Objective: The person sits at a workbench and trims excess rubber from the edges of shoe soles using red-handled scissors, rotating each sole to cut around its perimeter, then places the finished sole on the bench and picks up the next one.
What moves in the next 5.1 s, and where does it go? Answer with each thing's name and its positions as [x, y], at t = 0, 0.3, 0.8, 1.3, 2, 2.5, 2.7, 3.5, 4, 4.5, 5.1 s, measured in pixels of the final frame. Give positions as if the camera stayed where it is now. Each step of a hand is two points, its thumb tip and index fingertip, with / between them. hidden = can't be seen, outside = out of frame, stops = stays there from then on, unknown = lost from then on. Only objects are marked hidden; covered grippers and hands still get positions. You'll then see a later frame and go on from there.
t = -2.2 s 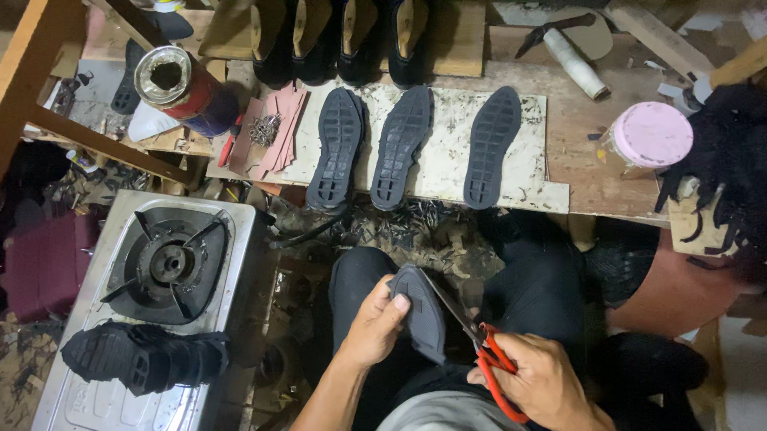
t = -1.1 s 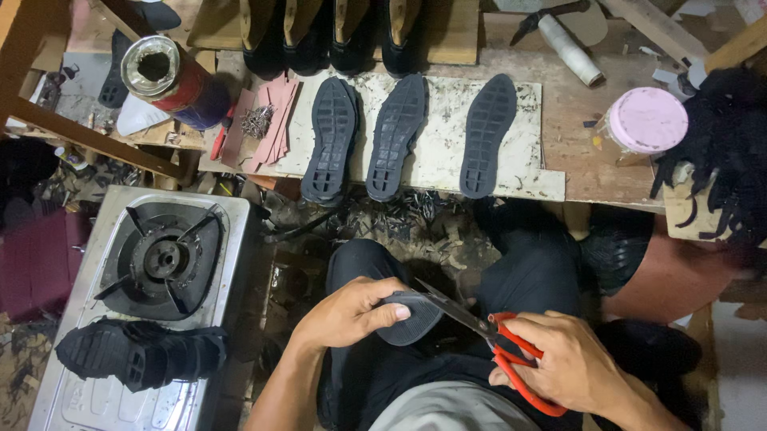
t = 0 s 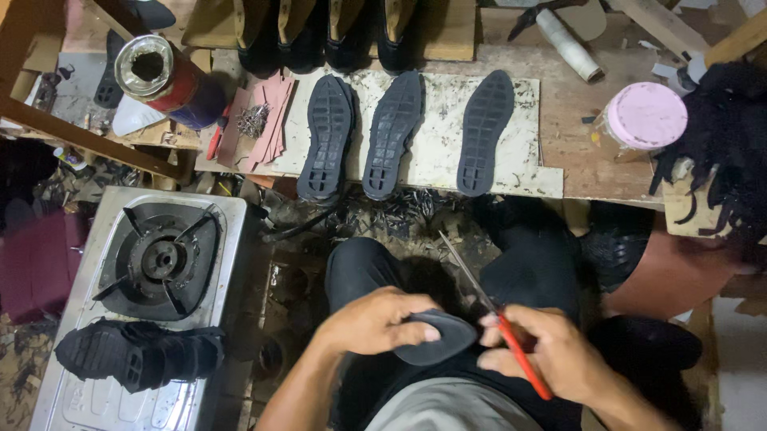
red-handled scissors: [497, 316] [516, 274] [482, 317] [476, 327] [475, 330] [477, 339] [477, 338] [476, 333] [487, 331] [475, 336] [472, 343]
dark grey rubber shoe sole: [434, 336] [468, 297] [375, 253] [381, 263] [380, 266] [378, 269] [375, 270] [387, 283] [388, 282] [386, 280] [399, 280]
left hand: [436, 336]/[440, 325] [439, 336]/[448, 327] [389, 271]/[390, 248] [386, 276]/[381, 251] [384, 282]/[378, 259] [382, 286]/[376, 262] [381, 288]/[375, 265] [393, 303]/[394, 277] [380, 290]/[390, 267] [382, 279]/[386, 260] [401, 294]/[401, 263]
right hand: [487, 367]/[490, 335] [484, 307]/[493, 290] [475, 358]/[487, 327] [468, 368]/[476, 312] [468, 373]/[480, 325] [468, 379]/[480, 327] [470, 379]/[479, 325] [472, 378]/[485, 341] [484, 364]/[491, 345] [467, 368]/[479, 350] [471, 378]/[478, 363]

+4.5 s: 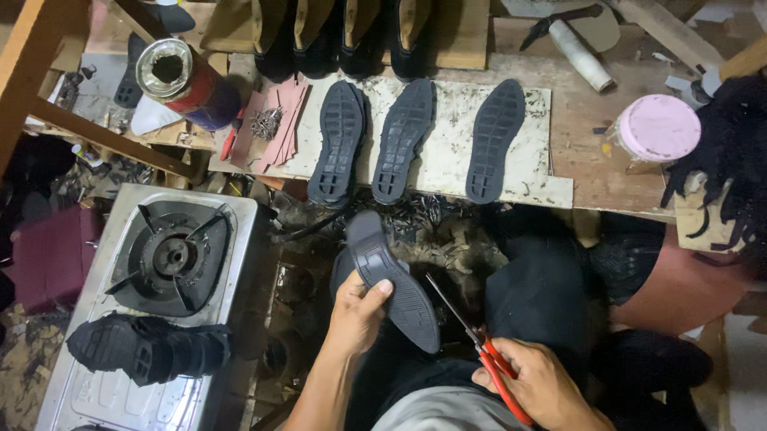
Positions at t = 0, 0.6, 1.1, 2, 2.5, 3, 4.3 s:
red-handled scissors: [479, 344] [476, 350] [477, 350] [474, 346] [475, 347] [472, 340] [471, 322]
dark grey rubber shoe sole: [392, 284] [404, 284] [414, 297] [431, 322] [428, 323] [432, 332] [423, 311]
left hand: [388, 283]/[392, 264] [406, 298]/[407, 268] [412, 297]/[416, 273] [431, 308]/[433, 280] [420, 295]/[420, 261] [425, 304]/[426, 269] [413, 301]/[421, 281]
right hand: [470, 376]/[482, 358] [474, 385]/[481, 371] [477, 385]/[479, 365] [466, 370]/[468, 359] [472, 366]/[471, 372] [472, 363]/[470, 351] [458, 361]/[479, 331]

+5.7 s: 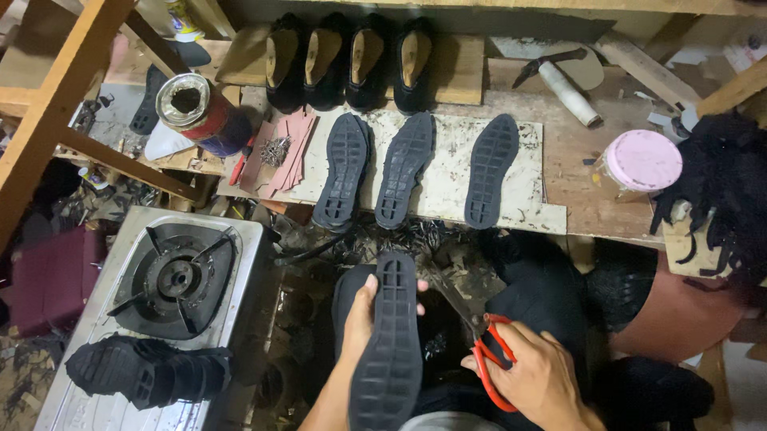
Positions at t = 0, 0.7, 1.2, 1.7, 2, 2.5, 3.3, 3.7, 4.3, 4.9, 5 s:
red-handled scissors: [477, 327] [470, 329] [491, 342] [495, 350] [501, 354] [531, 329] [495, 331] stops
dark grey rubber shoe sole: [392, 344] [411, 360] [390, 373] [390, 384] [392, 389] [395, 281] [485, 163] [488, 167] stops
dark grey rubber shoe sole: [405, 170] [405, 170] [405, 170] [405, 170] [405, 170] [405, 170] [405, 170] [405, 170] [406, 170] [466, 327] [456, 312]
left hand: [371, 279]/[409, 275] [389, 304]/[433, 312] [382, 312]/[426, 330] [387, 325]/[429, 348] [391, 332]/[428, 364] [403, 285]/[377, 233] [492, 218]/[472, 207] [493, 227]/[477, 206] [379, 189]/[370, 175] [452, 315]/[454, 290] [442, 305]/[444, 281]
right hand: [471, 359]/[491, 327] [463, 363]/[489, 327] [501, 380]/[508, 336] [510, 396]/[509, 372] [511, 392]/[520, 342] [523, 351]/[534, 338] [490, 350]/[509, 328] [489, 353]/[508, 332] [492, 345]/[502, 337] [480, 371]/[494, 343] [480, 371]/[494, 355]

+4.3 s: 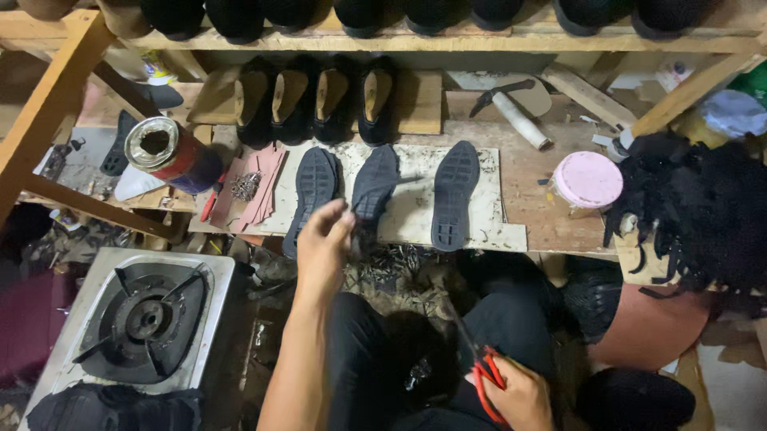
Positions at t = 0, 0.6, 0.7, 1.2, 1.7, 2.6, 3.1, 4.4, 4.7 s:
red-handled scissors: [477, 359] [476, 359] [476, 357] [467, 372] [466, 384] [457, 378] [459, 383] [469, 378] [471, 378]
dark grey rubber shoe sole: [374, 198] [440, 350] [430, 335] [415, 339] [402, 339] [410, 356] [409, 357] [403, 363] [402, 364]
left hand: [351, 217]/[344, 203] [429, 338]/[430, 312] [419, 328]/[420, 304] [402, 336]/[403, 311] [393, 339]/[397, 314] [399, 351]/[409, 333] [397, 352]/[409, 336] [398, 359]/[402, 362] [398, 361]/[401, 361]
right hand: [474, 365]/[483, 356] [462, 394]/[474, 363] [463, 394]/[476, 376] [463, 412]/[478, 362] [460, 414]/[479, 395] [454, 423]/[466, 372] [456, 426]/[468, 382] outside/[476, 374] outside/[481, 374]

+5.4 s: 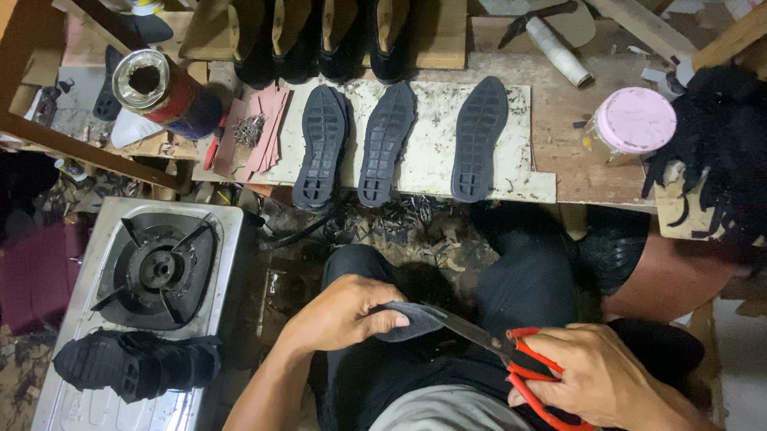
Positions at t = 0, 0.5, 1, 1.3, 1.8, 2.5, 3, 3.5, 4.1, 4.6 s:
red-handled scissors: [503, 351] [499, 356] [484, 330] [519, 288] [488, 331] [488, 346] [483, 351] [486, 353] [476, 354] [473, 349]
dark grey rubber shoe sole: [407, 322] [411, 335] [443, 346] [472, 309] [385, 268] [383, 281] [390, 290] [390, 290] [403, 304] [417, 322]
left hand: [405, 325]/[402, 315] [406, 343]/[405, 325] [445, 347]/[448, 324] [427, 334]/[455, 344] [389, 285]/[373, 246] [389, 303]/[377, 261] [395, 310]/[386, 268] [392, 310]/[387, 270] [401, 303]/[396, 277] [415, 310]/[413, 282]
right hand: [514, 402]/[520, 362] [508, 409]/[522, 371] [470, 363]/[479, 340] [487, 328]/[496, 306] [481, 372]/[489, 335] [481, 387]/[496, 355] [479, 400]/[486, 350] [483, 391]/[495, 364] [473, 395]/[486, 368] [471, 386]/[472, 355]

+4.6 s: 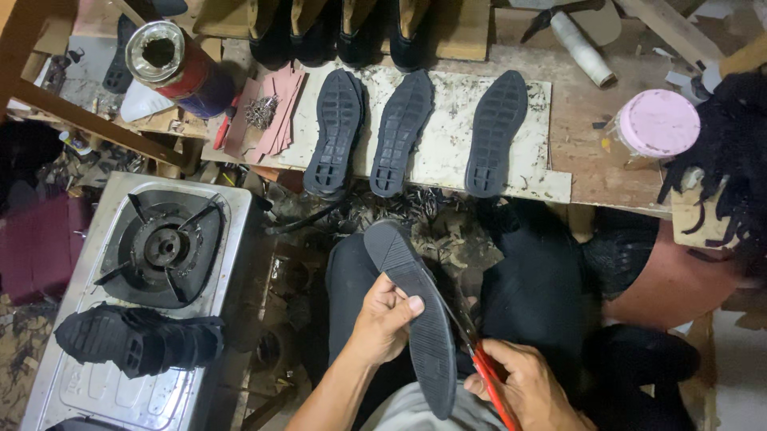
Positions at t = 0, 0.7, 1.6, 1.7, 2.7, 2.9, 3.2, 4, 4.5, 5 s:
red-handled scissors: [473, 345] [472, 335] [473, 316] [470, 314] [495, 339] [493, 323] [464, 317] [491, 289] [471, 300] [469, 303]
dark grey rubber shoe sole: [421, 315] [432, 314] [421, 272] [433, 293] [409, 302] [402, 293] [429, 323] [414, 302] [409, 317] [428, 309]
left hand: [419, 302]/[418, 274] [431, 302]/[434, 272] [400, 265]/[408, 253] [411, 276]/[420, 259] [391, 301]/[405, 275] [413, 315]/[396, 255] [430, 294]/[419, 292] [412, 282]/[411, 247] [395, 280]/[417, 250] [408, 299]/[423, 259]
right hand: [469, 381]/[472, 351] [467, 361]/[467, 349] [467, 356]/[480, 324] [459, 352]/[474, 309] [492, 382]/[505, 354] [485, 356]/[496, 333] [456, 348]/[468, 331] [468, 328]/[473, 312] [460, 331]/[487, 295] [468, 328]/[485, 301]

